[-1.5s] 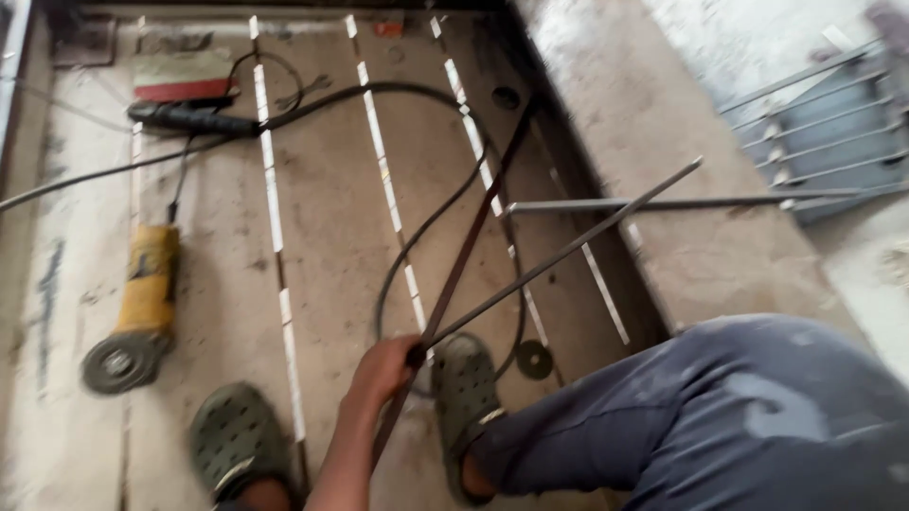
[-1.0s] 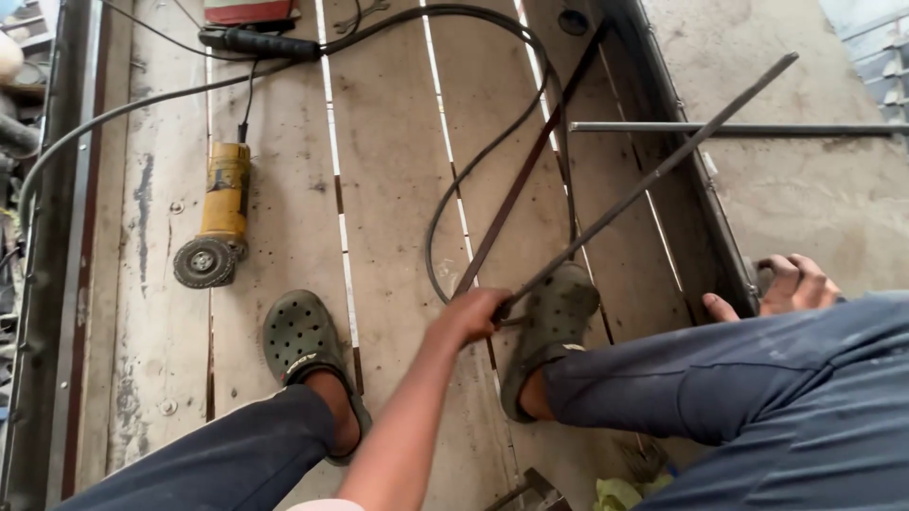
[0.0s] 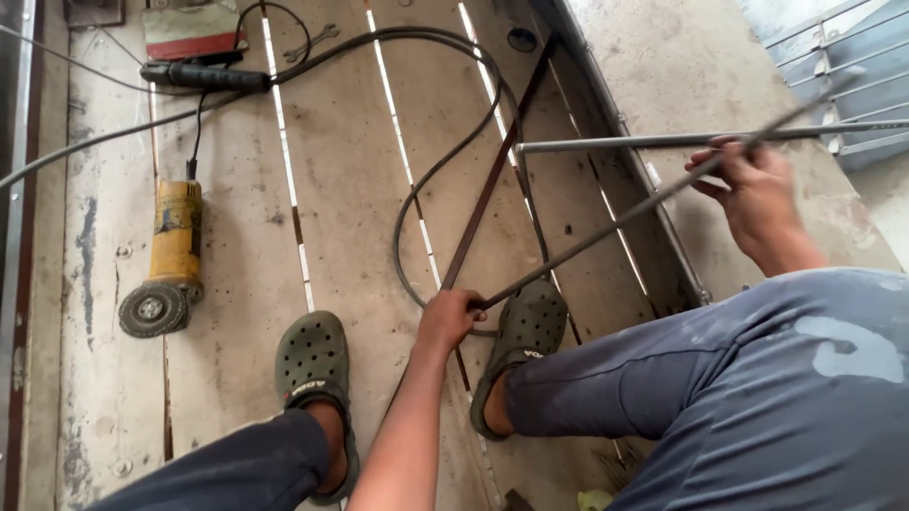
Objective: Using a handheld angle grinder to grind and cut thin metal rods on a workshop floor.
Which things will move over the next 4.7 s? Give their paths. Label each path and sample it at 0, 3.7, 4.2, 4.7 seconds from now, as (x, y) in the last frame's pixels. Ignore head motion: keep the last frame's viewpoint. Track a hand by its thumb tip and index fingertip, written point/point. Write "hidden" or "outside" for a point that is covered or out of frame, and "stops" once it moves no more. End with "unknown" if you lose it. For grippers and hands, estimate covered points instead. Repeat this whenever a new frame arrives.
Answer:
yellow angle grinder: (172, 255) hidden hidden (845, 215)
dark round metal rod: (665, 193) (587, 239) stops
black welding cable with electrode holder: (433, 33) (433, 33) (443, 31) (361, 37)
left hand: (480, 315)/(485, 306) (420, 385)/(405, 371) (455, 197)/(447, 187) (392, 218)/(388, 210)

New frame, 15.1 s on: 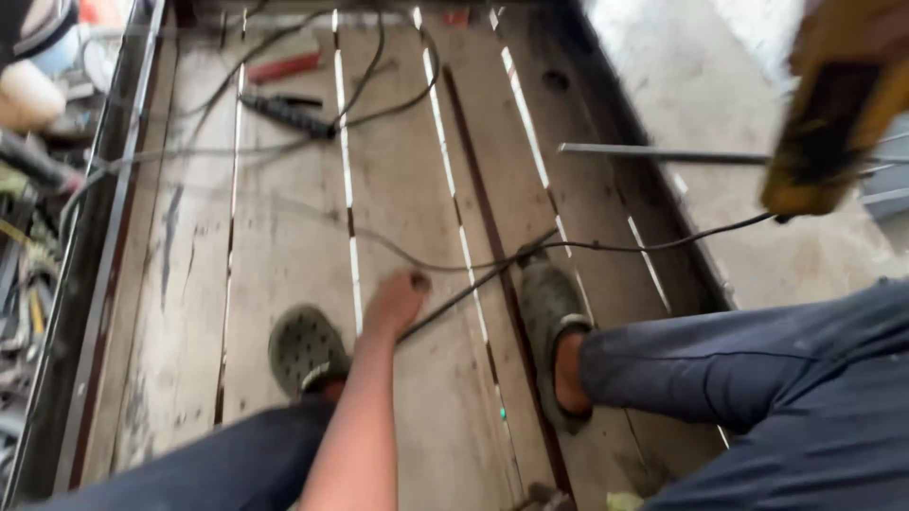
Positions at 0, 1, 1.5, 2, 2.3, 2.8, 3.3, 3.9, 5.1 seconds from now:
yellow angle grinder: hidden (612, 311) (616, 282) (634, 288) (639, 285) (622, 265) (608, 303) (609, 318) (626, 331)
dark round metal rod: (440, 311) (475, 265) (461, 261) (444, 255) (444, 255) (444, 255) (436, 333) (417, 400) (417, 400)
grey round metal rod: (731, 158) (731, 158) (731, 158) (731, 158) (731, 158) (731, 158) (731, 158) (707, 161) (529, 156)
left hand: (431, 308)/(430, 310) (468, 302)/(466, 293) unknown

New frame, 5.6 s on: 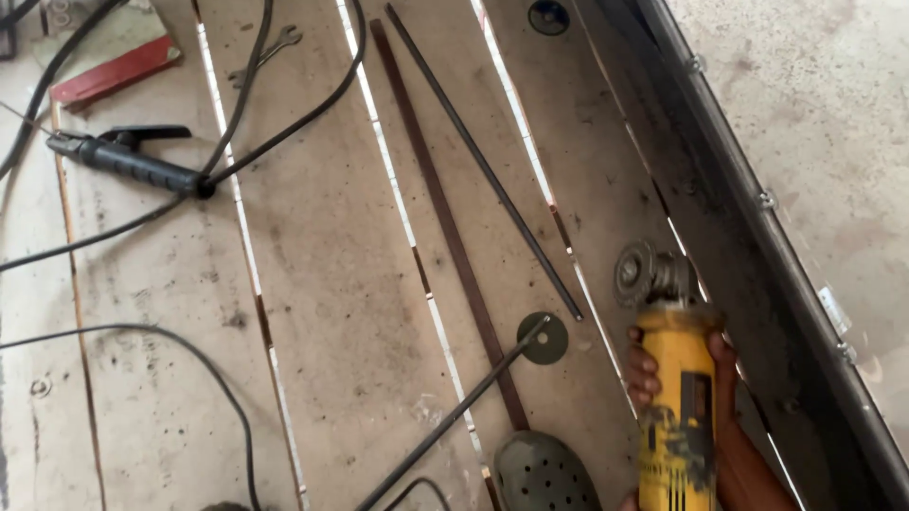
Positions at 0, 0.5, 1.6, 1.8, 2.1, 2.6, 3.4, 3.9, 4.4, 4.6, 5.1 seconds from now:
yellow angle grinder: (676, 383) (670, 386) (614, 400) (613, 399) (609, 408) (602, 406) (610, 406) (596, 406) (611, 402) (603, 414) (672, 408)
right hand: (725, 340)/(634, 337) (694, 333)/(634, 338) (576, 385)/(604, 375) (572, 388)/(597, 372) (566, 390)/(590, 371) (551, 378)/(583, 370) (543, 382)/(586, 375) (551, 383)/(588, 369) (555, 386)/(588, 373) (555, 392)/(584, 368) (615, 394)/(662, 360)

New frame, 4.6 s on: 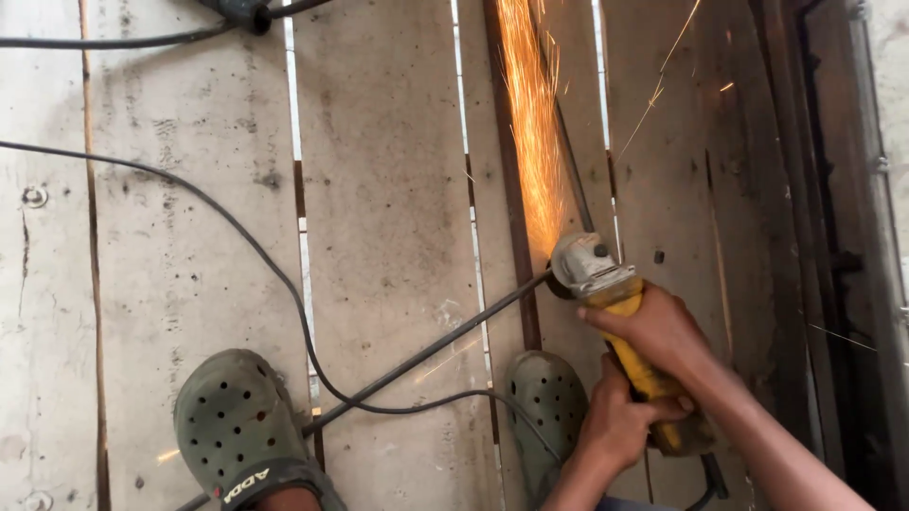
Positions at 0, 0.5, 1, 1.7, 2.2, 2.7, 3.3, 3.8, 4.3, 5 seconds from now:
yellow angle grinder: (631, 338) (717, 333) (677, 332) (631, 327) (631, 325) (627, 318) (630, 328) (624, 324) stops
left hand: (683, 393)/(636, 352) (777, 438)/(710, 363) (757, 422)/(678, 344) (686, 386)/(604, 328) (673, 374)/(599, 323) (476, 308)/(463, 316) (480, 316)/(467, 314) (475, 319)/(477, 309) (478, 317)/(480, 298) (475, 320)/(480, 297)
right hand: (591, 310)/(614, 299) (673, 311)/(712, 294) (652, 325)/(663, 292) (593, 312)/(613, 300) (588, 312)/(610, 291) (599, 299)/(618, 289) (595, 313)/(614, 298) (593, 313)/(616, 297) (596, 310)/(618, 294) (590, 306)/(612, 291)

